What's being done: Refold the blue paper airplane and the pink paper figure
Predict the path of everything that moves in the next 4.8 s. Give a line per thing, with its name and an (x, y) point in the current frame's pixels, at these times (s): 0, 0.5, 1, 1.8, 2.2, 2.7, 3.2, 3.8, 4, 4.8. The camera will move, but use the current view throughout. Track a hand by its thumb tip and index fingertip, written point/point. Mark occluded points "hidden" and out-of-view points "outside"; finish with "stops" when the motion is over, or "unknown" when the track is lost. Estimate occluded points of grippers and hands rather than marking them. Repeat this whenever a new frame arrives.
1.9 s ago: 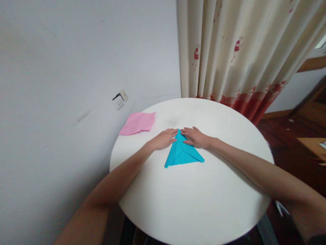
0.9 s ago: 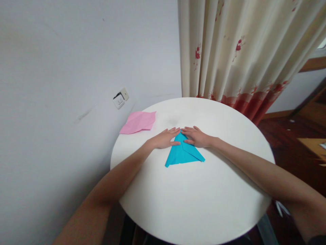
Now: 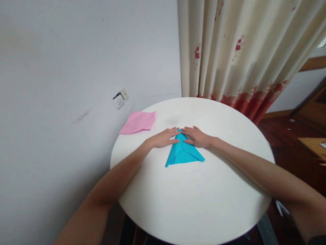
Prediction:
blue paper airplane: (183, 150) (183, 150) (183, 150) (183, 150) (183, 150) (184, 150) (186, 149) (190, 150) (189, 150) (195, 147)
left hand: (179, 142)/(182, 132) (178, 155)/(182, 133) (177, 161)/(185, 145) (179, 143)/(182, 131) (177, 158)/(182, 136) (182, 157)/(185, 138) (176, 156)/(186, 143) (182, 157)/(192, 143) (183, 156)/(192, 142) (179, 134)/(181, 134)

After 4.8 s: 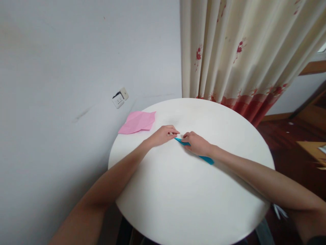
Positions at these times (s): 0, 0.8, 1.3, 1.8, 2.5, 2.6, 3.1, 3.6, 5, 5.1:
blue paper airplane: (194, 149) (195, 130) stops
left hand: (178, 135)/(180, 135) (181, 142)/(184, 133) (183, 144)/(184, 133) (183, 144)/(184, 132) (172, 140)/(170, 130) (177, 140)/(177, 130) unknown
right hand: (186, 146)/(182, 145) (180, 141)/(182, 131) (186, 134)/(192, 126) (182, 138)/(183, 129) unknown

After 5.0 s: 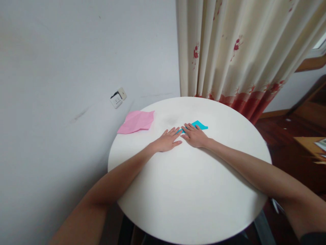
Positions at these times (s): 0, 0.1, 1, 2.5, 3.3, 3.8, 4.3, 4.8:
left hand: (182, 142)/(183, 131) (182, 142)/(183, 131) (181, 143)/(183, 132) (178, 135)/(180, 134) (175, 131)/(177, 132) (175, 131)/(176, 132) (182, 139)/(183, 130) (183, 142)/(184, 131)
right hand: (182, 135)/(182, 127) (183, 135)/(184, 126) (184, 135)/(180, 128) (185, 133)/(181, 134) (187, 132)/(179, 129) (181, 139)/(177, 134) (181, 138)/(180, 128) (188, 129)/(194, 122)

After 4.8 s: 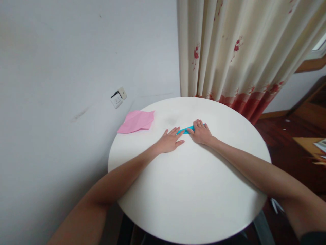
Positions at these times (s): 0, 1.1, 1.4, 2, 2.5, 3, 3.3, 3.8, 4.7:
left hand: (183, 142)/(184, 131) (183, 138)/(181, 129) (179, 142)/(172, 132) (182, 138)/(174, 127) (185, 141)/(182, 131) stops
right hand: (188, 128)/(195, 122) (182, 136)/(182, 127) (181, 136)/(181, 127) (182, 135)/(181, 128) (184, 133)/(184, 126) (192, 125)/(199, 119) (183, 133)/(182, 127) stops

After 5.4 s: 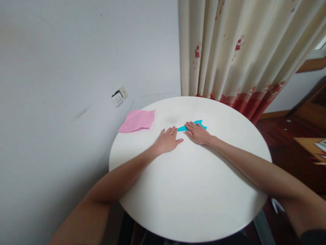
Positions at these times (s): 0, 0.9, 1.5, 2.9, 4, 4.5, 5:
left hand: (183, 139)/(178, 130) (179, 137)/(173, 130) (181, 136)/(181, 128) (181, 137)/(181, 128) (171, 134)/(165, 134) (180, 135)/(183, 131) (180, 134)/(181, 133)
right hand: (186, 131)/(185, 125) (182, 134)/(181, 125) (183, 134)/(183, 126) (190, 128)/(192, 122) (183, 134)/(183, 126) (185, 132)/(184, 129) (186, 134)/(184, 133)

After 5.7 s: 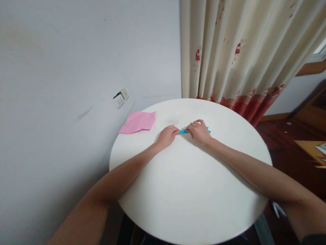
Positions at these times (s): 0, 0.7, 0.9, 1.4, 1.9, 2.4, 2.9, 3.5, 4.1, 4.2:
left hand: (179, 131)/(180, 133) (185, 143)/(187, 135) (187, 144)/(185, 133) (185, 141)/(184, 132) (185, 141)/(183, 131) (180, 145)/(172, 133) (169, 134)/(165, 128) (185, 143)/(181, 132) stops
right hand: (187, 130)/(187, 132) (191, 129)/(192, 129) (190, 129)/(187, 125) (190, 130)/(193, 124) (183, 136)/(182, 127) (183, 137)/(182, 129) (182, 137)/(182, 129) (189, 130)/(192, 124) (183, 136)/(184, 128) (186, 134)/(187, 126)

